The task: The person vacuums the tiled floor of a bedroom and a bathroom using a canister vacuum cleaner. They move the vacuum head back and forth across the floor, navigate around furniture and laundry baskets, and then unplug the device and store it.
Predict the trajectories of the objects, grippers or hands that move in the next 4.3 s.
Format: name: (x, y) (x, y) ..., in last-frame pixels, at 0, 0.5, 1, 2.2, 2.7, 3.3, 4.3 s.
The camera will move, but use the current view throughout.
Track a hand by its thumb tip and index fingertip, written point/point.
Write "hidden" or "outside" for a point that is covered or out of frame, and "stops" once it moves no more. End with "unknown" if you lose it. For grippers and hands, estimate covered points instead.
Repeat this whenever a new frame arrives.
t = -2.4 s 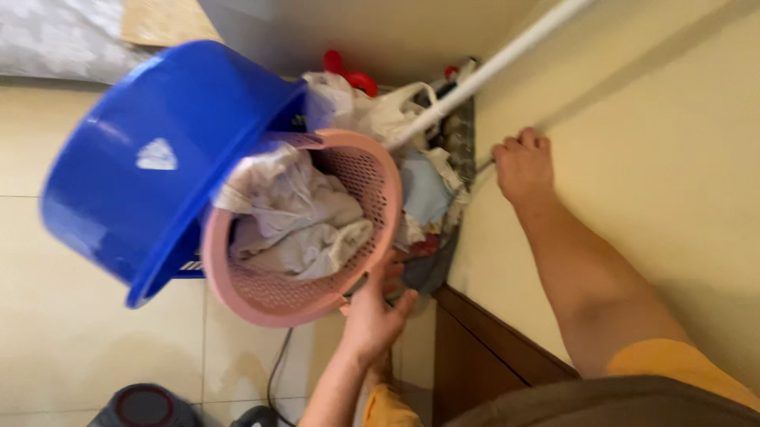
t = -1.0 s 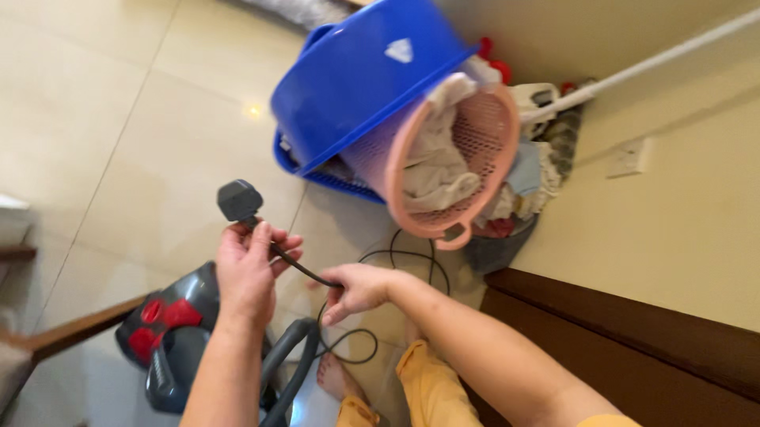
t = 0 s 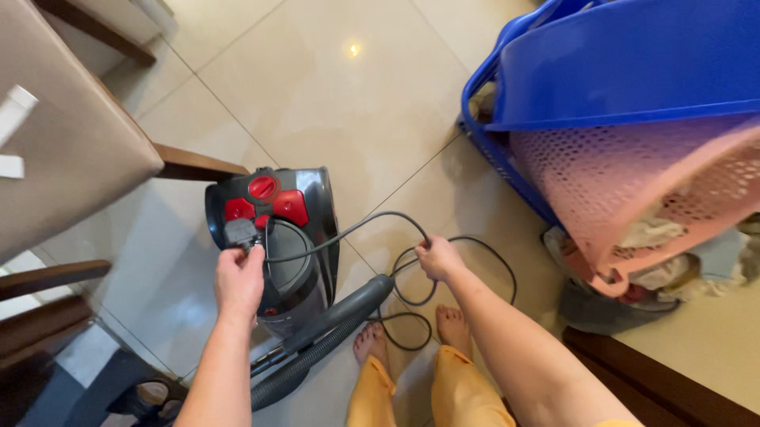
black power cord with plug: (410, 243) (392, 260) (392, 244) (311, 210) (309, 222) (326, 200) (330, 158)
left hand: (259, 248)/(248, 254) (275, 235)/(259, 234) (274, 246)/(260, 247) (287, 359)/(265, 342) (264, 326)/(258, 331) (345, 337)/(325, 313) (347, 339)/(328, 314)
right hand: (418, 248)/(422, 250) (391, 270)/(395, 267) (393, 242)/(399, 242) (317, 177)/(308, 178) (359, 182)/(362, 191) (360, 201)/(367, 198) (354, 171)/(357, 172)

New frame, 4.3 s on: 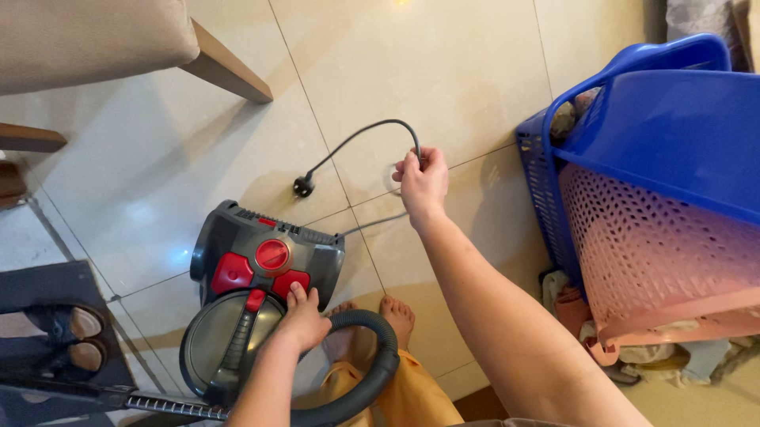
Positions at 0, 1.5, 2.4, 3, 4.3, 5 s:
grey and red canister vacuum cleaner: (259, 294) (259, 294) (217, 319) (253, 329) (516, 157) outside
black power cord with plug: (386, 123) (320, 232) (320, 232) hidden hidden hidden
grey ribbed vacuum hose with handle: (385, 353) (385, 353) outside outside outside outside
chrome vacuum wand with floor head: (148, 403) (148, 403) (123, 397) outside hidden hidden
left hand: (325, 322)/(310, 286) (269, 345)/(272, 323) (249, 385)/(255, 381) outside unknown
right hand: (410, 150)/(411, 152) (304, 304)/(298, 279) (228, 394)/(196, 370) (285, 361)/(271, 353) (628, 177)/(558, 157) outside

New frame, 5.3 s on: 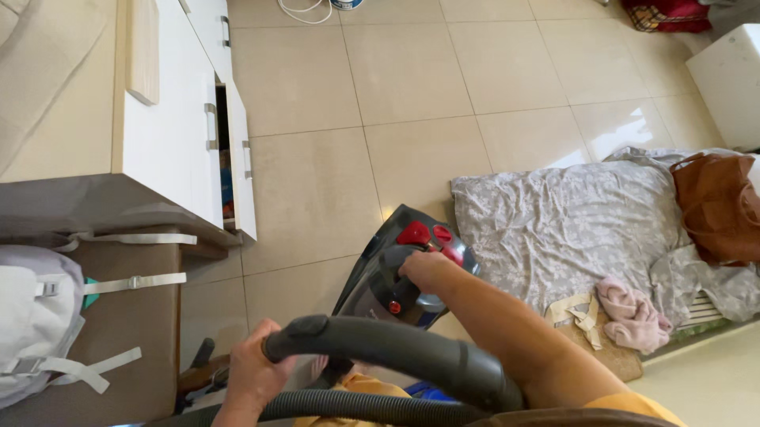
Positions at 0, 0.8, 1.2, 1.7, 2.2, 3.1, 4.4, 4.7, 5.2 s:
grey and red canister vacuum cleaner: (404, 270) (406, 116) (397, 62) (364, 43) (326, 58) outside outside outside outside
grey ribbed vacuum hose with handle: (398, 353) (392, 80) (361, 131) (314, 74) (261, 63) outside outside outside outside
chrome vacuum wand with floor head: (202, 370) hidden hidden (235, 151) hidden hidden outside outside outside
left hand: (294, 348)/(280, 340) (285, 161)/(270, 170) (294, 184)/(283, 188) (266, 131)/(259, 140) (252, 136)/(242, 146) outside outside outside outside
right hand: (423, 284)/(404, 280) (427, 114)/(404, 115) (418, 71)/(397, 77) (386, 44)/(365, 53) (352, 48)/(335, 58) outside outside outside outside

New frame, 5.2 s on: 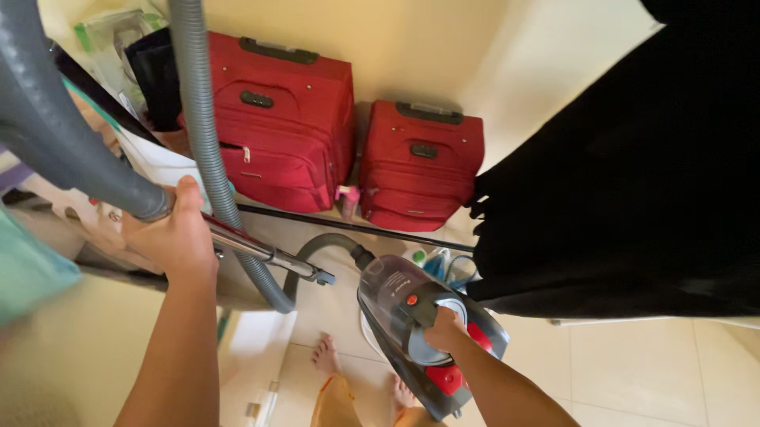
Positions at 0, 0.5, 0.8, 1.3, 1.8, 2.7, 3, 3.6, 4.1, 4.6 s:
grey and red canister vacuum cleaner: (425, 330) (340, 279) (327, 266) (319, 261) (310, 254) (282, 231) stops
grey ribbed vacuum hose with handle: (208, 154) (182, 87) (158, 85) (215, 108) (218, 106) (139, 52) (163, 27) (181, 85) (211, 177) (180, 156)
chrome vacuum wand with floor head: (261, 251) (152, 196) (140, 169) (136, 168) (139, 164) (167, 216) (111, 207) (79, 204) (78, 193) (103, 179)
left hand: (188, 180)/(174, 190) (95, 145)/(85, 154) (113, 137)/(83, 136) (164, 179)/(145, 170) (170, 177)/(152, 171) (163, 181)/(143, 167) (137, 210)/(112, 207) (120, 213)/(67, 216) (136, 212)/(91, 202) (174, 243)/(146, 228)
right hand: (430, 329)/(436, 316) (347, 285)/(351, 268) (329, 270)/(334, 259) (323, 267)/(321, 257) (307, 252)/(308, 242) outside outside (200, 246)/(176, 212) (203, 229)/(188, 195) (227, 197)/(216, 152)

